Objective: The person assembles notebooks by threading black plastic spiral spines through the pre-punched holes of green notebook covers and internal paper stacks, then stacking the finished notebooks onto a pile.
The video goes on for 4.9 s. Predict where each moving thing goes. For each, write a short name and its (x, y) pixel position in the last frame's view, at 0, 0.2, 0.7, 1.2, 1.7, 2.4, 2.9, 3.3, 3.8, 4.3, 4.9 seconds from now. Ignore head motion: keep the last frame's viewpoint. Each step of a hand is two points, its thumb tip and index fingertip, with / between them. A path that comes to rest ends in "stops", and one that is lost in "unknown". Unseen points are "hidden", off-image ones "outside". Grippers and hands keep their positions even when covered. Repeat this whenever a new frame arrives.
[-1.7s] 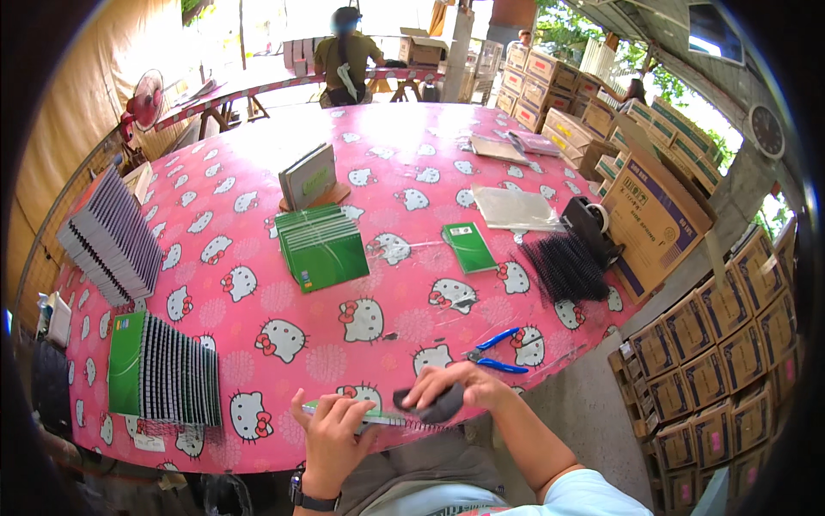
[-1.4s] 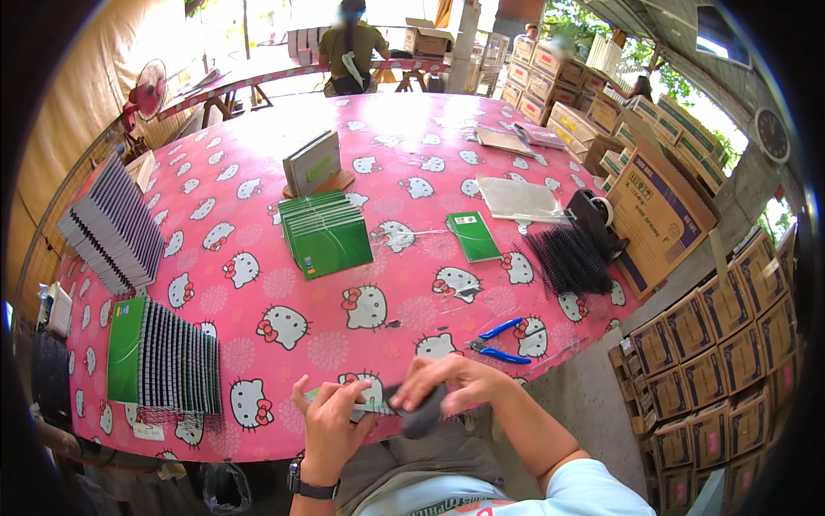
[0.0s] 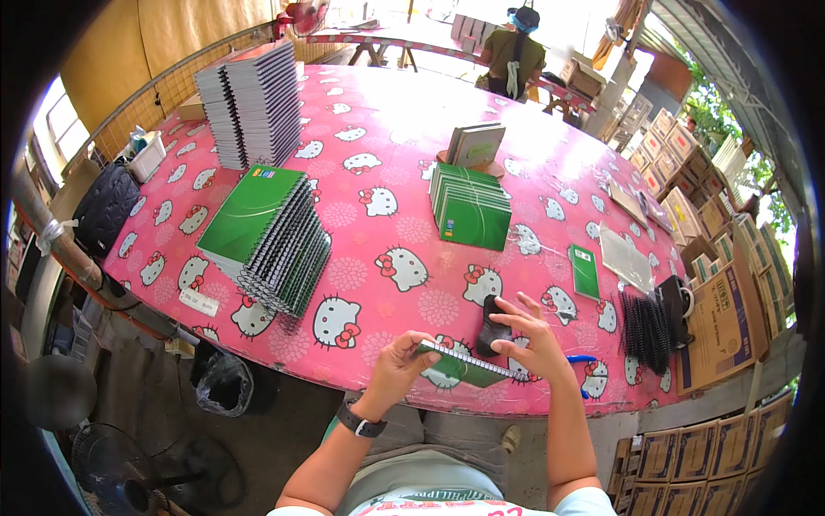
green notebook: (462, 365) (454, 367) (442, 377) (399, 373) (246, 319) (246, 213) stops
green notebook: (473, 226) (473, 226) (473, 226) (473, 226) (473, 226) (473, 226) (470, 224) (474, 219) (420, 363) (435, 358) (430, 366)
black spiral coil: (467, 357) (467, 357) (448, 370) (404, 370) (220, 295) (270, 228) (271, 218) stops
left hand: (438, 356)/(435, 344) (447, 361)/(440, 345) (442, 375)/(436, 358) (424, 373)/(408, 348) (304, 316)/(261, 226) (202, 219)/(219, 203) (160, 334)/(152, 303) (334, 354)/(301, 331) (402, 364)/(393, 338) (434, 364)/(447, 356) (447, 377)/(454, 364)
right hand: (485, 351)/(488, 320) (460, 370)/(463, 341) (437, 382)/(447, 354) (422, 376)/(425, 358) (285, 281)/(266, 230) (297, 172)/(291, 165) (477, 218)/(479, 200) (484, 221)/(490, 209) (444, 358)/(448, 346) (597, 296)/(597, 296) (615, 293)/(612, 295)

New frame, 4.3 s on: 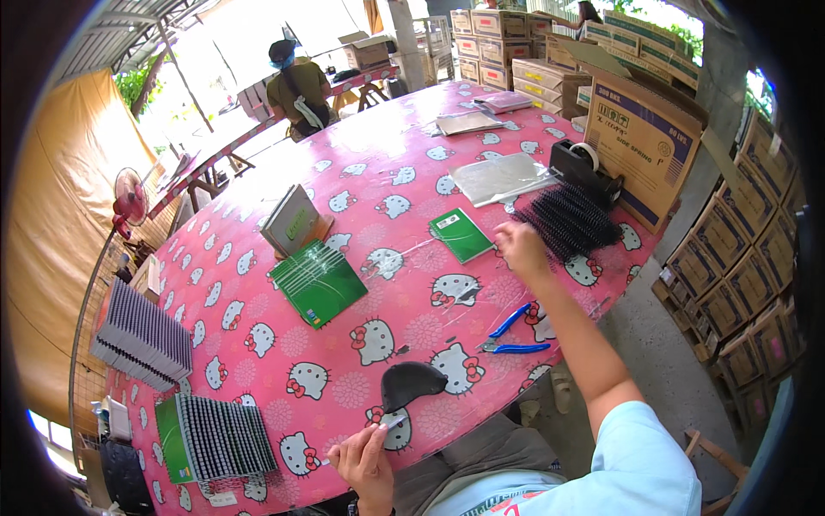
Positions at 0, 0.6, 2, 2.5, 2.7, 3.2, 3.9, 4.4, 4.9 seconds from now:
black rubber pad: (411, 383) (411, 383) (411, 383) (411, 383) (411, 383) (411, 383) (427, 368) (409, 410) (386, 409)
black spiral coil: hidden (515, 243) (426, 410) (425, 419) (424, 420) (426, 427) (449, 421) (429, 434) (421, 433)
left hand: (378, 438)/(379, 428) (398, 439)/(390, 428) (395, 434)/(391, 423) (397, 436)/(395, 426) (396, 437)/(394, 428) (414, 437)/(404, 423) (417, 436)/(403, 425) (400, 438)/(387, 434) (390, 437)/(334, 412)
right hand: (490, 244)/(491, 243) (506, 223)/(507, 224) (425, 416)/(410, 411) (426, 417)/(415, 419) (427, 418)/(414, 420) (425, 423)/(394, 402) (445, 388)/(426, 355) (440, 426)/(420, 413) (413, 426)/(397, 406)

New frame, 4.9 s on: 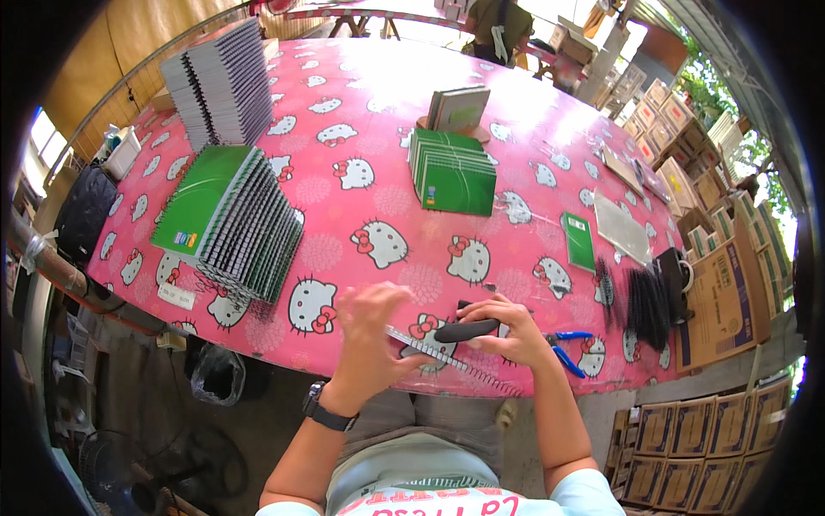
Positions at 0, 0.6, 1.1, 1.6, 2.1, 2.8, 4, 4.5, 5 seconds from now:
black rubber pad: (465, 329) (452, 300) (470, 316) stops
green notebook: (415, 343) (424, 341) (429, 352) (387, 352) (206, 184) (205, 191) stops
green notebook: (459, 190) (459, 190) (459, 190) (459, 190) (459, 190) (459, 190) (407, 359) stops
black spiral coil: (474, 373) (442, 345) (436, 348) (395, 347) (244, 207) (231, 198) stops
black spiral coil: hidden hidden hidden hidden hidden hidden hidden (613, 287) (493, 363)
left hand: (430, 355)/(412, 294) (414, 343)/(396, 324) (421, 355)/(413, 339) (407, 352)/(383, 332) (178, 239)/(166, 217) (117, 323)/(112, 290) (423, 370)/(449, 356) (434, 363)/(450, 353) (445, 362)/(451, 352)
right hand: (478, 361)/(462, 332) (459, 331)/(457, 295) (413, 361)/(422, 337) (394, 358)/(389, 341) (266, 121)/(266, 116) (470, 160)/(480, 151) (611, 293)/(617, 290) (613, 287)/(610, 277) (488, 367)/(481, 353)

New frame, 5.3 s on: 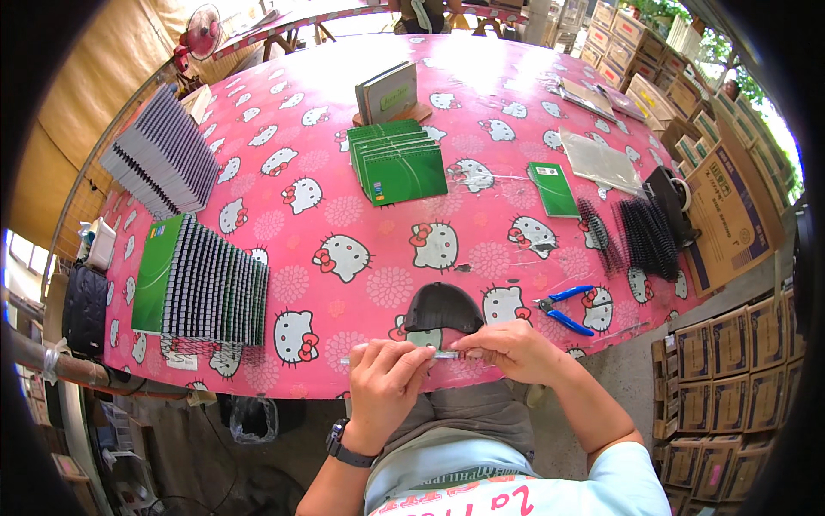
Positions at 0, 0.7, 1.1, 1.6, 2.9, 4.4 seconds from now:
black rubber pad: (443, 308) (442, 322) (453, 329) (476, 374) (456, 351) (475, 253)
green notebook: (400, 357) (392, 364) (405, 364) (380, 358) (386, 358) (379, 378)
black spiral coil: (474, 355) (493, 381) (480, 379) (422, 370) (418, 365) (388, 376)
left hand: (428, 362)/(429, 350) (451, 378)/(450, 363) (442, 384)/(429, 356) (413, 371)/(395, 362) (391, 364)/(367, 334) (389, 371)/(373, 358)
right hand: (476, 361)/(455, 345) (450, 338)/(432, 311) (476, 355)/(439, 313) (488, 384)/(458, 350) (460, 371)/(431, 355) (368, 384)/(374, 365)

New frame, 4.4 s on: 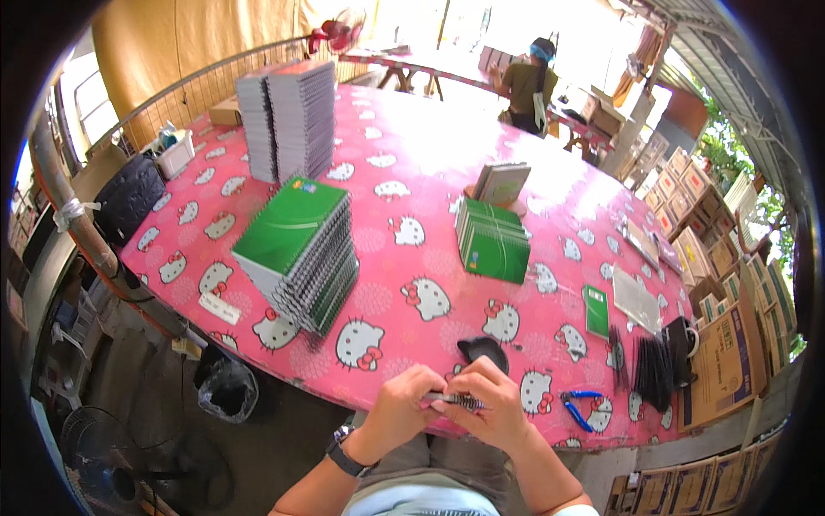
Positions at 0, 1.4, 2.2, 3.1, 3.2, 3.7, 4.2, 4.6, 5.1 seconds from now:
green notebook: (451, 401) (288, 218) stops
green notebook: (496, 258) (496, 258) (439, 368) (441, 378) (436, 381) (438, 381) stops
black spiral coil: (462, 401) (318, 229) stops
black spiral coil: hidden hidden hidden (611, 352) (610, 349) (520, 385) (516, 394) stops
left hand: (443, 403)/(441, 386) (248, 232)/(231, 213) (429, 370)/(425, 354) (461, 389)/(478, 384) (457, 392)/(476, 386) (468, 389)/(480, 385) (468, 390)/(478, 387) (476, 392)/(480, 381) (485, 390)/(481, 378)
right hand: (438, 404)/(451, 390) (508, 277)/(520, 262) (487, 369)/(497, 365) (616, 346)/(618, 346) (618, 344)/(619, 344) (525, 391)/(520, 374) (518, 395)/(514, 388) (517, 405)/(517, 387) (513, 401)/(511, 384)

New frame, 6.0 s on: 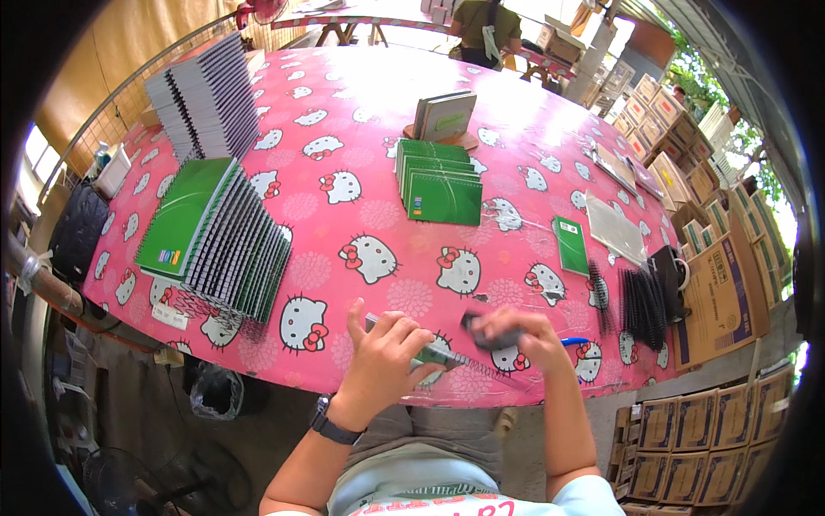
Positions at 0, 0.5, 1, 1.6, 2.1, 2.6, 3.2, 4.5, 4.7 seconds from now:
black rubber pad: (492, 332) (478, 361) (456, 347) (460, 301) stops
green notebook: (415, 344) (410, 345) (407, 353) (418, 352) (415, 374) (397, 375) (227, 244) (181, 205) (181, 205)
black spiral coil: (485, 370) (447, 364) (439, 358) (429, 349) (425, 371) (412, 371) (275, 260) (208, 214) (208, 214)
left hand: (439, 366)/(429, 346) (432, 372)/(427, 340) (405, 354)/(391, 335) (420, 356)/(404, 337) (413, 374)/(407, 353) (404, 372)/(396, 359) (197, 283)/(185, 257) (129, 310)/(83, 283) (332, 317)/(254, 271)
right hand: (498, 347)/(485, 329) (480, 364)/(465, 343) (466, 349)/(449, 334) (419, 365)/(418, 330) (403, 382)/(410, 352) (398, 378)/(406, 360) (290, 149)/(282, 138) (475, 204)/(486, 202) (483, 232)/(496, 227)

